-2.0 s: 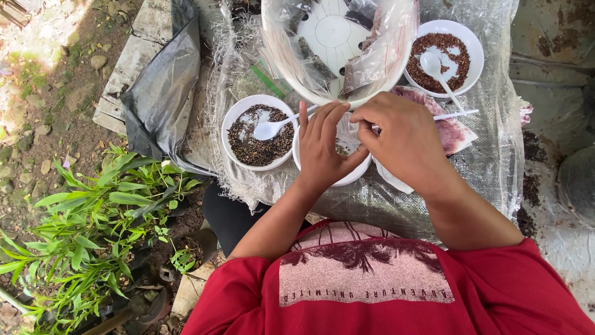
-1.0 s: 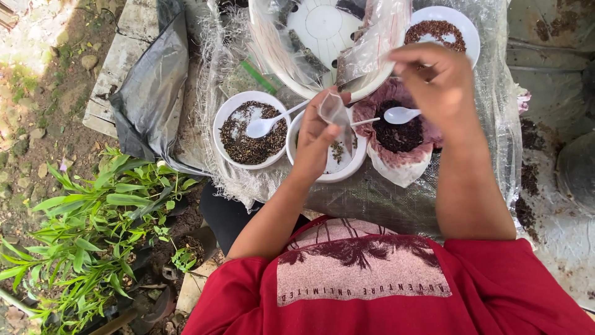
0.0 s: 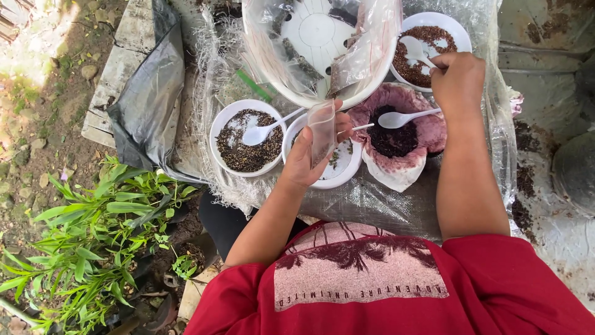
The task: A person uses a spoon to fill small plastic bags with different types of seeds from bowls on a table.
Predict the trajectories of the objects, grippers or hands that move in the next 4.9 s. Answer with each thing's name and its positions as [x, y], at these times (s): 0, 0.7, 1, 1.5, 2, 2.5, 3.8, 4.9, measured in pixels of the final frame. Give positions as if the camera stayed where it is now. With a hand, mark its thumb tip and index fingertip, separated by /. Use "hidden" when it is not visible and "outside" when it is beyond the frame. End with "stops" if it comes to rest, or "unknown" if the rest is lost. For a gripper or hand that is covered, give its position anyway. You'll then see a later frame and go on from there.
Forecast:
white plastic spoon: [423, 56] [361, 93] [348, 101] [423, 66] [419, 70] stops
small clear zip bag: [322, 130] [320, 125] [317, 124] [305, 124] [309, 128] [320, 101] [321, 101] [324, 111]
left hand: [307, 128]/[340, 105] [342, 130]/[312, 99] [337, 129]/[305, 98] [293, 121]/[316, 92] [275, 116]/[326, 94] [327, 125]/[323, 111] [310, 120]/[311, 106] [318, 122]/[314, 110]
right hand: [435, 70]/[431, 63] [395, 104]/[384, 90] [374, 113]/[367, 98] [443, 74]/[436, 70] [324, 143]/[321, 131] [334, 107]/[327, 106] [330, 123]/[328, 113] [323, 130]/[325, 114]

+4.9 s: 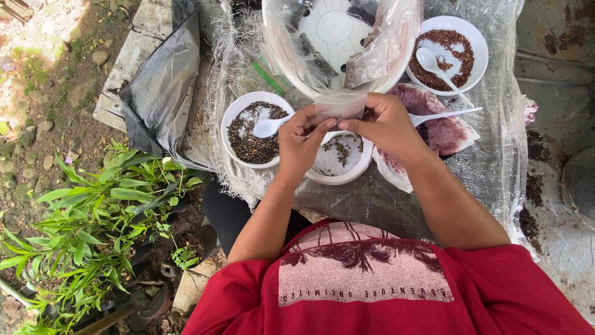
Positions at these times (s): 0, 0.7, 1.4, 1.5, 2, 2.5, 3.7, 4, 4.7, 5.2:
small clear zip bag: [339, 108] [334, 100] [338, 123] [341, 124] [365, 105] [371, 23] [373, 41] stops
small clear zip bag: hidden hidden hidden hidden hidden hidden [401, 58] [349, 109] [347, 131] [345, 137]
left hand: [332, 119]/[329, 106] [330, 120]/[320, 96] [334, 120]/[335, 127] [339, 124]/[338, 130] [322, 118]/[322, 112] [290, 137]/[305, 130] [299, 138]/[308, 135] [339, 144]/[324, 108] [368, 152]/[338, 108] [372, 147]/[344, 112]
right hand: [337, 126]/[340, 111] [345, 114]/[345, 112] [338, 130]/[340, 116] [336, 134]/[335, 119] [382, 99]/[359, 96] [381, 19]/outside [394, 73]/[397, 94] [357, 122]/[360, 137] [360, 150]/[365, 149] [359, 126]/[354, 128]

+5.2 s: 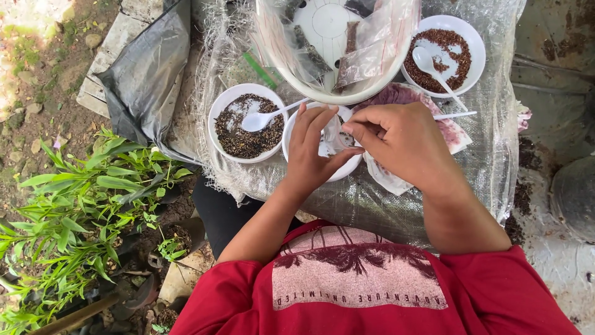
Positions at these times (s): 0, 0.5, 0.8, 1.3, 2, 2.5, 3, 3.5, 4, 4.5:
white plastic spoon: [435, 74] [435, 74] [435, 74] [435, 74] [435, 74] [435, 74] [435, 74] [438, 69] [434, 67] [447, 60]
small clear zip bag: [335, 135] [338, 137] [339, 134] [339, 128] [344, 114] [354, 114] [353, 105] [346, 101] [348, 104] [349, 108]
left hand: [362, 147]/[335, 109] [366, 148]/[339, 112] [362, 137]/[341, 108] [357, 137]/[342, 106] [355, 122]/[344, 91] [368, 122]/[358, 88] [367, 117]/[353, 83] [355, 113]/[342, 80] [356, 115]/[345, 83] [365, 124]/[343, 83]
right hand: [349, 125]/[343, 127] [353, 123]/[343, 125] [351, 122]/[343, 123] [348, 118]/[345, 119] [359, 102]/[348, 104] [368, 110]/[355, 99] [371, 101]/[352, 88] [439, 80]/[445, 71] [438, 76]/[440, 70] [458, 69]/[459, 63]

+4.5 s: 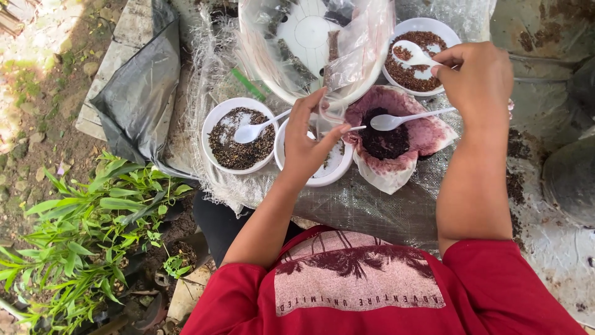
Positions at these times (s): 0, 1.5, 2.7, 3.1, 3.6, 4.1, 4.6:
white plastic spoon: [424, 60] hidden [398, 90] stops
small clear zip bag: [332, 113] [303, 119] [312, 97] [316, 104] [312, 110] [319, 116] [315, 120]
left hand: [348, 127]/[324, 89] [276, 109]/[322, 80] [304, 116]/[301, 102] [307, 117]/[305, 114] [309, 117]/[307, 114] [311, 118]/[309, 116] [303, 115]/[302, 115]
right hand: [436, 67]/[435, 61] [363, 89]/[364, 72] [310, 116]/[309, 102] [310, 117]/[310, 103] [310, 119]/[308, 104] [313, 115]/[313, 111] [314, 116]/[313, 116]

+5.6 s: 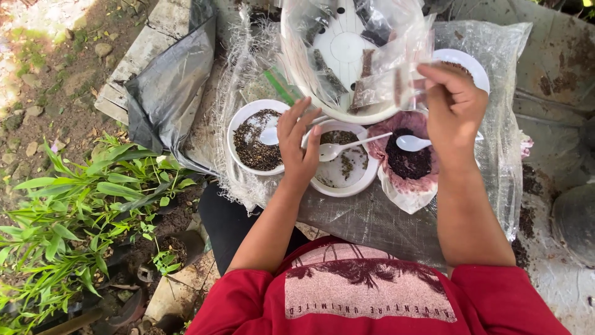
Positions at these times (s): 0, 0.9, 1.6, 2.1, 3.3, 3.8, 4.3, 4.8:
white plastic spoon: [486, 118] [486, 118] [486, 118] [486, 118] [486, 118] [486, 118] [454, 102] [449, 105]
small clear zip bag: hidden hidden hidden [424, 59] [341, 136] [352, 149] [359, 151] [364, 151]
left hand: [317, 125]/[321, 111] [301, 143]/[316, 134] [305, 145]/[318, 136] [305, 145]/[317, 136] [366, 149]/[325, 111] [375, 163]/[343, 122] [376, 164]/[358, 132] [379, 164]/[362, 133]
right hand: [429, 82]/[420, 70] [430, 71]/[431, 72] [421, 73]/[417, 73] [422, 63]/[423, 61] [358, 146]/[360, 146] [367, 140]/[363, 153] [455, 110]/[456, 103] [447, 114]/[450, 108]

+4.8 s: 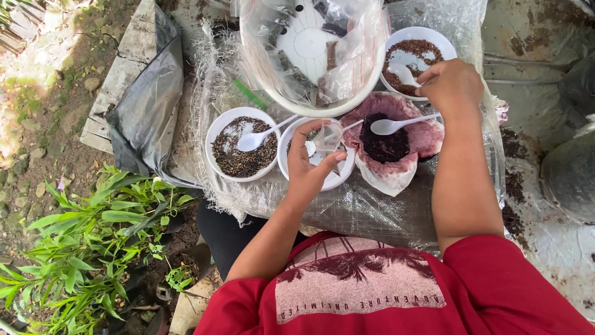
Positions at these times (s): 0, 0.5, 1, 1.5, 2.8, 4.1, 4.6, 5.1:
white plastic spoon: [413, 81] [411, 72] [330, 124] [329, 123] [407, 89] stops
small clear zip bag: [327, 141] [317, 140] [309, 138] [311, 138] [287, 132] [320, 127] [319, 101] [337, 84]
left hand: [343, 152]/[324, 124] [337, 148]/[309, 119] [334, 141]/[296, 120] [334, 141]/[296, 120] [297, 140]/[270, 110] [317, 146]/[310, 136] [308, 133]/[285, 108] [304, 134]/[282, 107]
right hand: [417, 90]/[419, 84] [425, 76]/[423, 74] [360, 125]/[350, 119] [352, 123]/[347, 118] [315, 168]/[309, 142] [324, 139]/[320, 124] [345, 106]/[327, 101] [372, 77]/[366, 58]

